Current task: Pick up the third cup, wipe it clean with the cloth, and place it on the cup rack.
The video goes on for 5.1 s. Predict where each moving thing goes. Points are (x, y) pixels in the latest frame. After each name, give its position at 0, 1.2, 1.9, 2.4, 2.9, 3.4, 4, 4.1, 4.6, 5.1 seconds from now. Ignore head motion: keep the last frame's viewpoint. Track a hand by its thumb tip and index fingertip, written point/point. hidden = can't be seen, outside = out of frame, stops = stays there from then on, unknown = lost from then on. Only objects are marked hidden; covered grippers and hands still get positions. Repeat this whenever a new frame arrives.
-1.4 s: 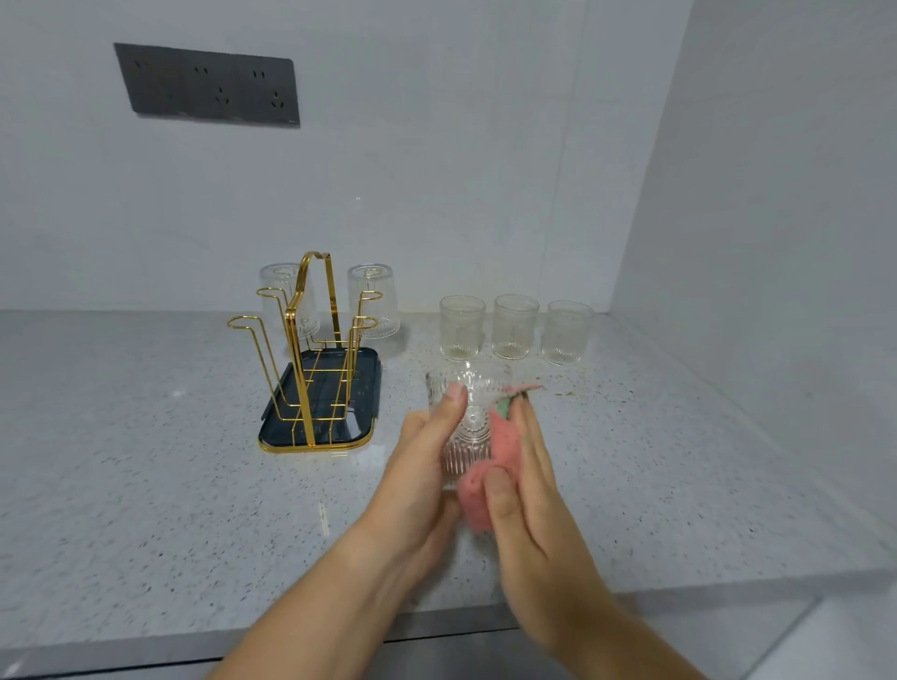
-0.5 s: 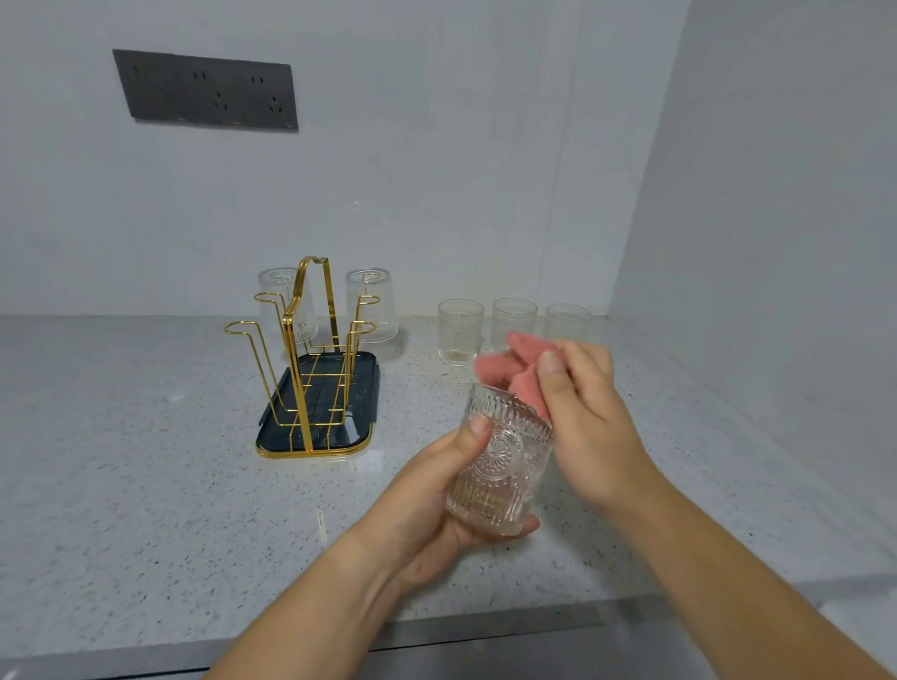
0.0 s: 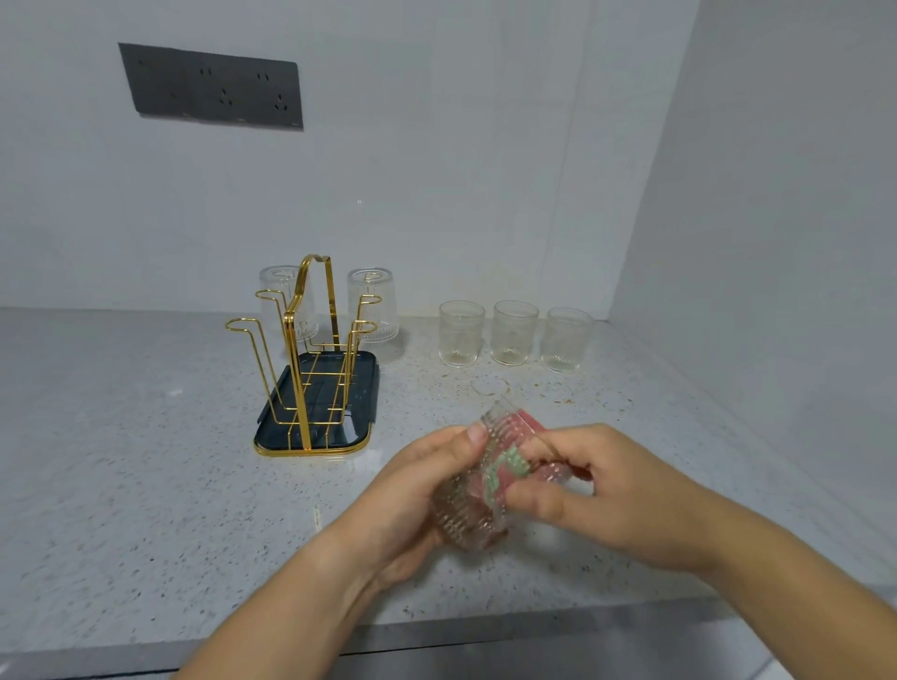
clear patterned glass cup: (495, 472) (500, 466) (506, 445) (493, 464) (498, 453) (503, 462) (483, 437) (491, 439) (508, 449) (501, 442)
pink and green cloth: (513, 460) (490, 471) (502, 450) (490, 477) (511, 456) (506, 473) (520, 432) (527, 436) stops
left hand: (502, 430)/(508, 443) (469, 398)/(512, 452) (483, 395)/(523, 450) (473, 410)/(506, 471) (484, 424)/(482, 441) (489, 420)/(498, 459) (453, 402)/(469, 431) (459, 401)/(479, 427) (532, 477)/(490, 415) (496, 401)/(525, 461)
right hand: (498, 487)/(493, 503) (483, 471)/(478, 513) (497, 474)/(467, 489) (473, 525)/(444, 499) (491, 490)/(466, 479) (495, 495)/(484, 495) (547, 429)/(534, 437) (542, 443)/(546, 424) (536, 386)/(507, 428) (536, 416)/(535, 463)

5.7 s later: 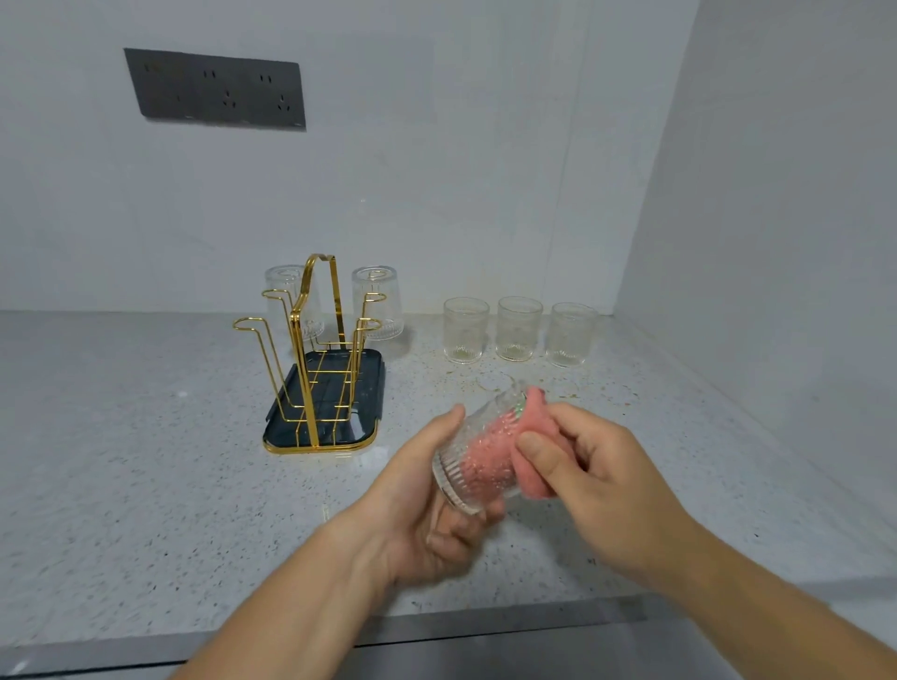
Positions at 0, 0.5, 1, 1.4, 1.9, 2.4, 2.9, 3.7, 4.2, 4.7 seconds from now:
clear patterned glass cup: (491, 447) (499, 443) (508, 456) (512, 470) (518, 479) (479, 418) (491, 397) (485, 405) (488, 408) (448, 422)
pink and green cloth: (516, 449) (519, 444) (538, 443) (555, 453) (552, 452) (561, 443) (534, 441) (528, 467) (530, 468) (553, 426)
left hand: (470, 401)/(515, 486) (478, 398)/(511, 460) (529, 465)/(501, 431) (505, 426)/(557, 489) (540, 478)/(550, 476) (509, 428)/(496, 387) (539, 424)/(501, 368) (537, 440)/(487, 380) (542, 446)/(488, 382) (492, 439)/(458, 388)
right hand: (520, 435)/(525, 470) (530, 419)/(537, 468) (542, 406)/(509, 428) (557, 428)/(575, 467) (545, 431)/(548, 468) (599, 402)/(547, 400) (557, 392)/(504, 379) (542, 416)/(495, 404) (529, 416)/(485, 403) (546, 436)/(533, 424)

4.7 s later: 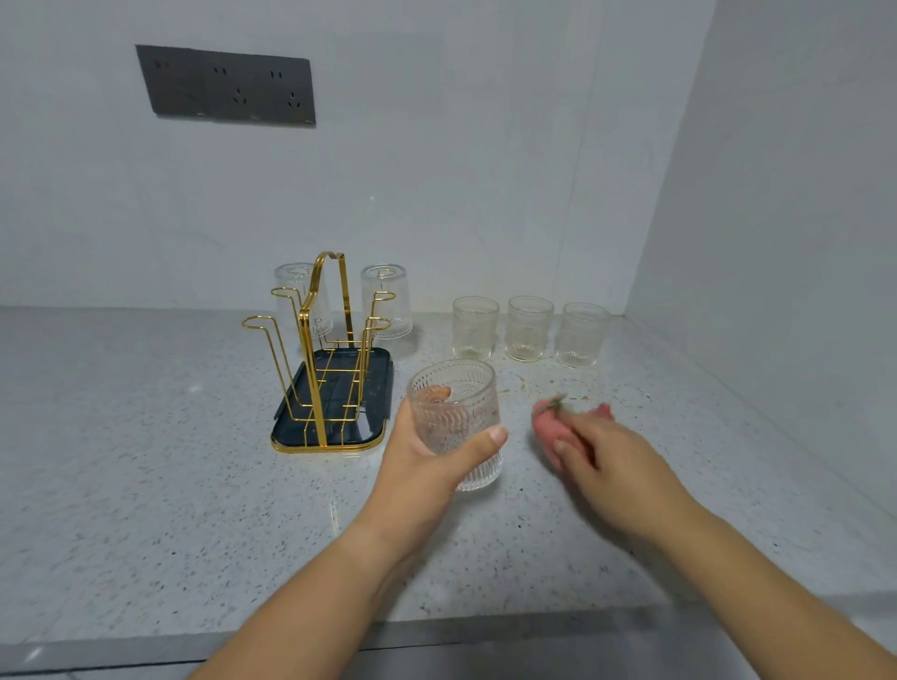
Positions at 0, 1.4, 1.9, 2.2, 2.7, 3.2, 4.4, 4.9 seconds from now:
clear patterned glass cup: (458, 425) (291, 208) (295, 261) (297, 285) (303, 318) (307, 327) (288, 327) (288, 327)
pink and green cloth: (563, 429) (562, 469) stops
left hand: (503, 442)/(468, 390) (282, 207)/(259, 153) (279, 257)/(275, 234) (283, 279)/(276, 261) (288, 311)/(284, 290) (295, 323)/(285, 299) (321, 194)/(328, 187) (570, 333)/(548, 331)
right hand: (558, 439)/(544, 427) (251, 163)/(290, 175) (237, 221)/(271, 204) (238, 249)/(272, 229) (259, 273)/(277, 266) (261, 285)/(283, 283) (504, 277)/(502, 284) (592, 346)/(617, 336)

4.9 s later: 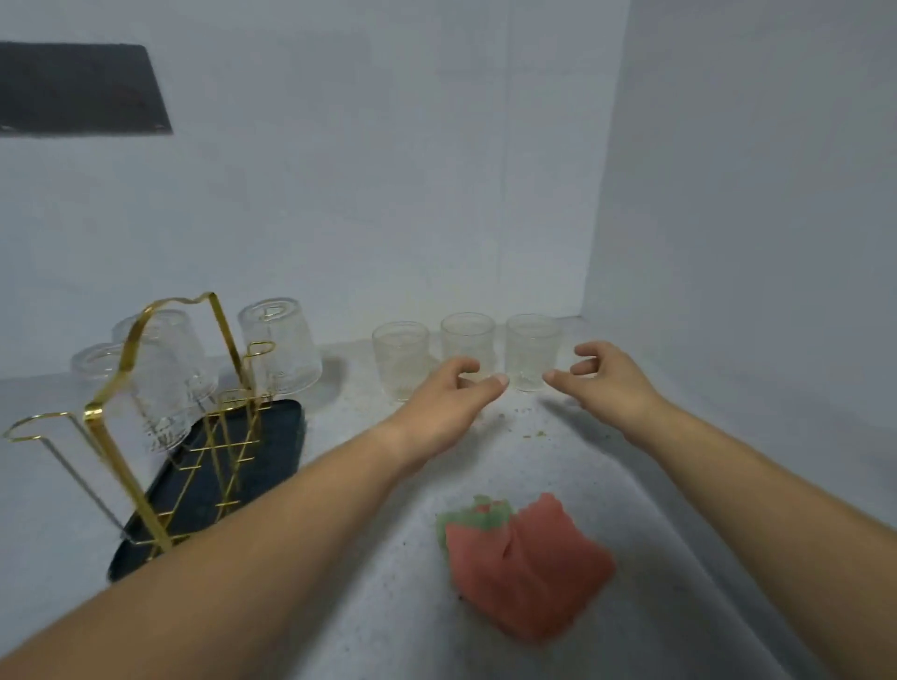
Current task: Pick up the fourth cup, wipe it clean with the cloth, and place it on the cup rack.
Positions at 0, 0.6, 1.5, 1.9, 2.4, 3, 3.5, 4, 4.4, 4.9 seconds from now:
pink and green cloth: (524, 564) (524, 564) (524, 564) (502, 557) (477, 452) (452, 401) (456, 416) (463, 444) (440, 497) (444, 512)
clear patterned glass cup: (533, 351) (533, 353) (433, 467) (403, 471) (423, 479) (426, 474) (436, 507) (411, 513) (393, 513) (395, 498)
left hand: (507, 368)/(485, 362) (544, 333)/(524, 336) (402, 429)/(459, 435) (352, 448)/(412, 440) (371, 450)/(414, 442) (391, 445)/(428, 429) (399, 473)/(431, 460) (379, 486)/(416, 464) (387, 503)/(389, 495) (403, 499)/(396, 477)
right hand: (541, 372)/(571, 353) (523, 364)/(538, 339) (452, 493)/(453, 446) (477, 620)/(471, 513) (463, 427)/(431, 395) (429, 455)/(448, 362) (454, 436)/(448, 364) (430, 494)/(449, 393) (399, 573)/(423, 455) (415, 585)/(421, 468)

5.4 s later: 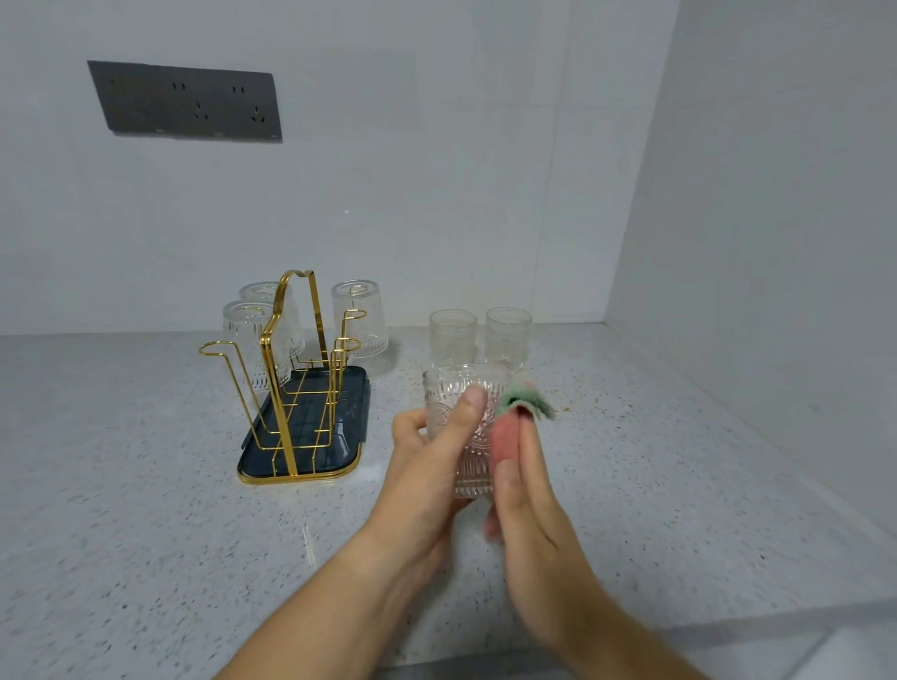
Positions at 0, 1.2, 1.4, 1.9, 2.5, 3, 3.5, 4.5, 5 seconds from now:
pink and green cloth: (507, 442) (506, 425) (517, 407) (537, 361) (492, 462) (493, 456) (484, 440) (481, 445) (496, 464)
clear patterned glass cup: (464, 430) (463, 401) (475, 421) (504, 435) (487, 450) (493, 439) (485, 422) (490, 437) (493, 445)
left hand: (487, 389)/(467, 412) (479, 372)/(460, 387) (469, 379)/(496, 398) (516, 448)/(495, 422) (467, 427)/(487, 429) (485, 414)/(481, 427) (468, 400)/(472, 404) (443, 377)/(457, 428) (475, 419)/(471, 421)
right hand: (509, 444)/(516, 386) (506, 426)/(519, 374) (516, 411)/(519, 359) (554, 340)/(526, 345) (492, 497)/(461, 483) (501, 489)/(454, 454) (482, 402)/(468, 437) (464, 455)/(440, 481) (493, 426)/(470, 474)

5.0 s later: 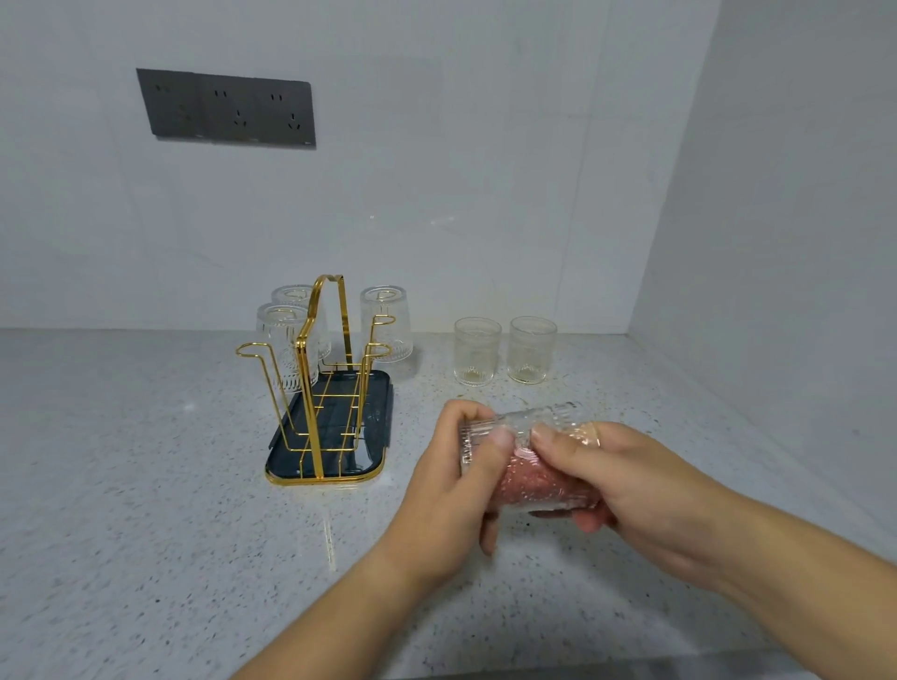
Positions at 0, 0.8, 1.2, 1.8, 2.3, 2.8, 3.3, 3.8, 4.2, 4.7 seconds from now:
pink and green cloth: (541, 480) (537, 459) (556, 461) (547, 467) (548, 434) (560, 463) (560, 436) (550, 465) (568, 433) (575, 441)
clear patterned glass cup: (530, 458) (540, 446) (546, 451) (538, 453) (503, 444) (525, 448) (523, 425) (522, 446) (534, 425) (547, 429)
left hand: (513, 431)/(504, 432) (498, 388)/(515, 454) (530, 428)/(529, 452) (523, 427)/(534, 454) (472, 409)/(509, 432) (498, 403)/(556, 454) (538, 428)/(502, 413) (498, 410)/(510, 448) (521, 393)/(545, 427) (559, 477)/(515, 399)
right hand: (532, 439)/(506, 486) (539, 484)/(503, 482) (543, 480)/(517, 490) (529, 479)/(522, 493) (588, 456)/(538, 416) (558, 448)/(558, 484) (565, 390)/(525, 416) (568, 437)/(549, 485) (581, 398)/(546, 426) (597, 382)/(561, 442)

